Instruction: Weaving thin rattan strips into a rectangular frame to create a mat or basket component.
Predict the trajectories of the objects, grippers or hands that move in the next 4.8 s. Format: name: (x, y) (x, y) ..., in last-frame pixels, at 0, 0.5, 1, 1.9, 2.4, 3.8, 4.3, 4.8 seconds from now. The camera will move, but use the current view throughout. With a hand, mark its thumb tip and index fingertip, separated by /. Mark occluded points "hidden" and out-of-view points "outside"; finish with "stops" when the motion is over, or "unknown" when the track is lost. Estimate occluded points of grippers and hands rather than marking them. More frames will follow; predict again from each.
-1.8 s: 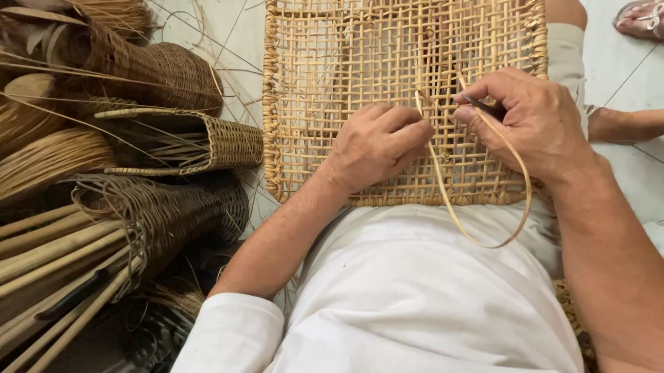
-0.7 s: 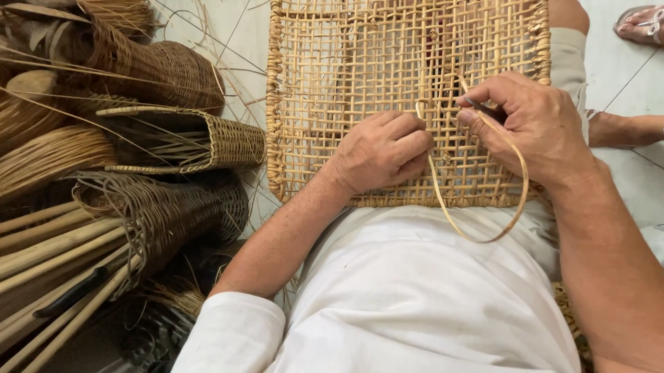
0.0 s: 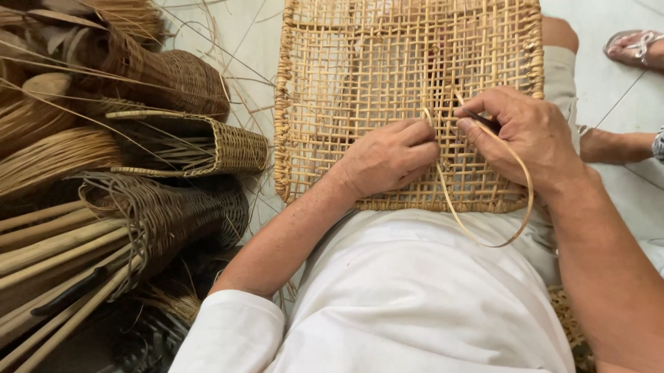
rectangular woven rattan frame: (410, 91) (406, 95) (408, 95) (406, 96) (408, 95) (409, 105) stops
thin rattan strip: (503, 245) (513, 231) (526, 233) (589, 173) (592, 166) (284, 108) (251, 61) (414, 47)
red-handled scissors: (486, 122) (472, 116) hidden hidden hidden (536, 150) (366, 86) (535, 77)
left hand: (433, 157)/(429, 157) (440, 165)/(432, 159) (408, 102)/(408, 93) (418, 114)/(419, 109) (419, 119)/(415, 112) (3, 97)/(36, 94) unknown
right hand: (465, 124)/(462, 113) (462, 120)/(448, 114) (452, 125)/(449, 118) (453, 105)/(452, 107) (463, 108)/(470, 114) (521, 124)/(500, 126) (351, 104)/(322, 86) (503, 114)/(462, 131)

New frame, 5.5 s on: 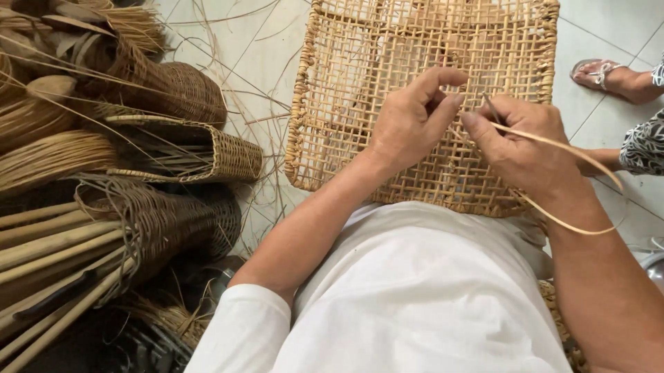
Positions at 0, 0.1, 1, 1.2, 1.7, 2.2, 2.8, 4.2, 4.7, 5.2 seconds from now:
rectangular woven rattan frame: (425, 95) (423, 95) (419, 96) (421, 95) (420, 94) (416, 97) (411, 98) (411, 99) (414, 96) (420, 94)
thin rattan strip: (620, 192) (623, 197) (601, 218) (570, 225) (542, 222) (534, 140) (417, 97) (400, 96) (540, 134) (573, 166)
red-handled scissors: (496, 116) (491, 115) (510, 118) (496, 126) (482, 96) (470, 66) hidden hidden (458, 78) (476, 91)
left hand: (458, 99)/(463, 83) (453, 106)/(458, 88) (440, 108)/(440, 83) (433, 137)/(442, 115) (440, 152)/(437, 140) (437, 148)/(439, 143) (436, 151)/(446, 137) (436, 154)/(445, 140) (442, 152)/(445, 140) (446, 150)/(450, 138)
right hand: (467, 118)/(485, 139) (468, 120)/(484, 143) (476, 111)/(484, 114) (470, 114)/(477, 115) (463, 119)/(477, 115) (464, 90)/(485, 89) (435, 82)/(441, 79) (423, 90)/(433, 92) (441, 102)/(459, 97) (457, 106)/(472, 108)

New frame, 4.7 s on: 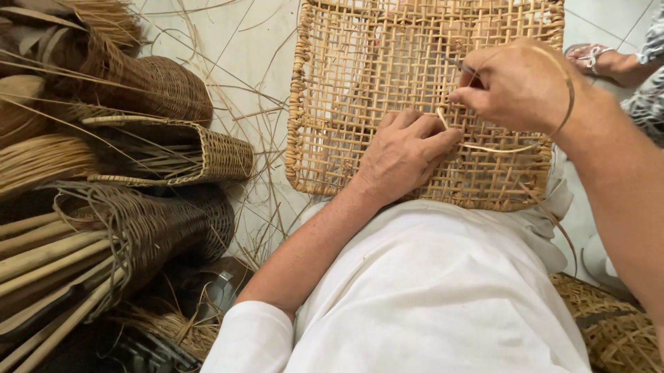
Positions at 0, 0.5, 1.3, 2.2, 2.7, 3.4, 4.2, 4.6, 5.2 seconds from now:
thin rattan strip: (558, 128) (593, 161) (574, 171) (575, 177) (588, 165) (579, 177) (570, 182) (572, 181) (580, 178)
red-handled scissors: (469, 70) (488, 83) (493, 83) (496, 91) (494, 88) (490, 98) stops
left hand: (455, 149)/(458, 137) (459, 147)/(463, 134) (453, 140)/(457, 127) (458, 116)/(441, 103) (482, 134)/(445, 97) (460, 133)/(444, 95) (436, 102)/(433, 99) (440, 93)/(431, 88) (430, 96)/(426, 88)
right hand: (452, 96)/(469, 90) (468, 99)/(483, 101) (482, 93)/(497, 98) (485, 99)/(501, 109) (484, 98)/(499, 104) (471, 107)/(492, 108) (470, 114)/(490, 115) (474, 113)/(489, 115) (477, 113)/(498, 117)

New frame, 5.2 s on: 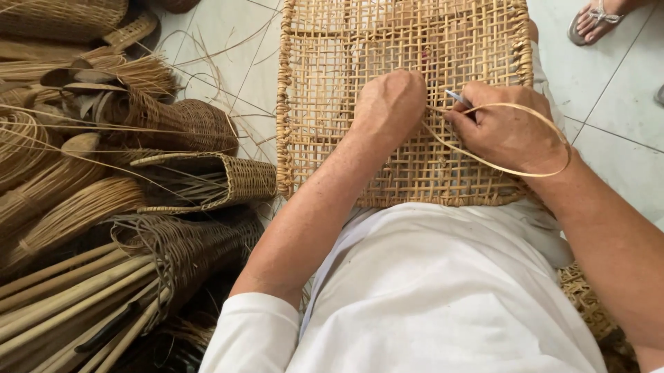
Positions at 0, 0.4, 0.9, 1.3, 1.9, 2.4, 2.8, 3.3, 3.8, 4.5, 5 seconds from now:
rectangular woven rattan frame: (407, 95) (407, 96) (409, 96) (411, 96) (420, 94) (421, 92) stops
thin rattan strip: (565, 165) (554, 170) (541, 171) (539, 172) (529, 174) (514, 178) (516, 183) (428, 176) (451, 186) (512, 188) (417, 112)
red-handled scissors: (462, 102) (459, 103) (458, 104) (457, 105) (458, 106) (460, 106) (456, 107) (461, 108) (446, 108) (448, 106) (440, 104)
left hand: (408, 103)/(404, 95) (412, 95)/(407, 98) (403, 99)/(403, 99) (409, 109)/(409, 105) (415, 106)/(411, 106) (408, 102)/(402, 108) (410, 102)/(402, 104) (407, 107)/(399, 103) (409, 98)/(403, 105) (409, 112)/(394, 110) (332, 76)/(332, 83)
right hand: (449, 113)/(471, 114) (447, 116)/(474, 117) (447, 115)/(463, 111) (448, 117)/(466, 111) (453, 117)/(466, 116) (456, 116)/(469, 121) (458, 117)/(469, 121) (452, 119)/(470, 124) (440, 118)/(454, 116) (437, 107)/(450, 120) (418, 138)/(444, 119)

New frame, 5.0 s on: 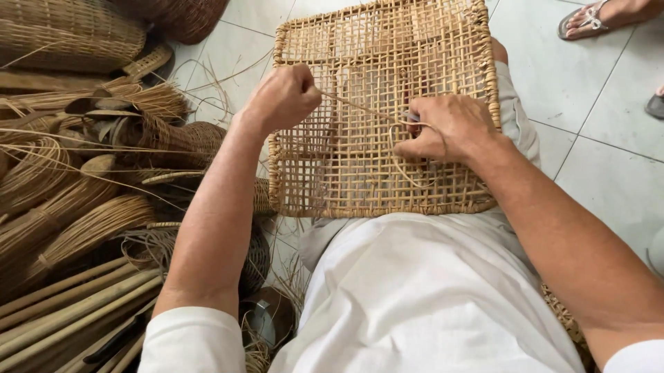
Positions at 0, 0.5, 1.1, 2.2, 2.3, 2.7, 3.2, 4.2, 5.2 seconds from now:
rectangular woven rattan frame: (385, 107) (371, 109) (366, 111) (370, 111) (373, 111) (378, 111) (374, 109) stops
thin rattan strip: (392, 126) (401, 167) (424, 110) (373, 110) (360, 99) (409, 131) (403, 138) (335, 85) (308, 80)
red-handled scissors: (412, 119) (418, 118) hidden (482, 143) (483, 144) (457, 138) (425, 131) hidden (431, 120)
left hand: (314, 97)/(314, 103) (379, 146)/(369, 87) (409, 146)/(411, 148) (325, 61)/(329, 69) (292, 27)/(294, 43) (321, 72)/(329, 30) (367, 116)/(363, 114) (266, 50)/(267, 48) (381, 113)/(373, 107)
right hand: (393, 150)/(418, 133) (406, 133)/(415, 131) (448, 139)/(428, 110) (392, 125)/(413, 121) (393, 124)/(407, 125) (393, 140)/(398, 139) (392, 160)/(421, 133) (400, 129)/(407, 127) (410, 131)/(417, 114)

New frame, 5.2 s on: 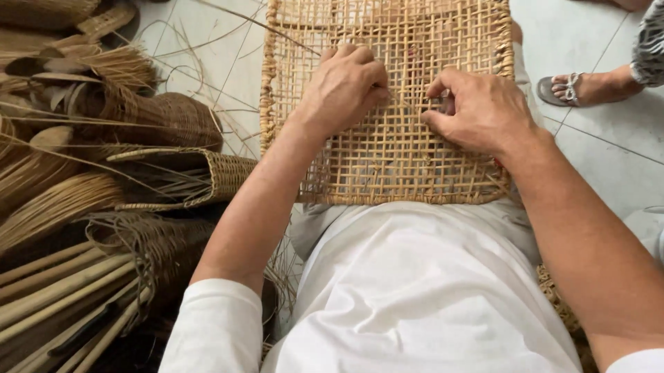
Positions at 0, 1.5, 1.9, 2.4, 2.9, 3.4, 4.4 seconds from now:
thin rattan strip: (311, 51) (303, 87) (301, 90) (300, 85) (302, 88) (304, 87) (286, 91)
red-handled scissors: (444, 104) (441, 99) (530, 204) (527, 205) (492, 155) (460, 109) (444, 116)
right hand: (422, 115)/(429, 96) (417, 104)/(434, 94) (488, 132)/(515, 102) (491, 126)/(510, 100) (485, 130)/(522, 78) (443, 110)/(446, 94) (444, 116)/(431, 111)

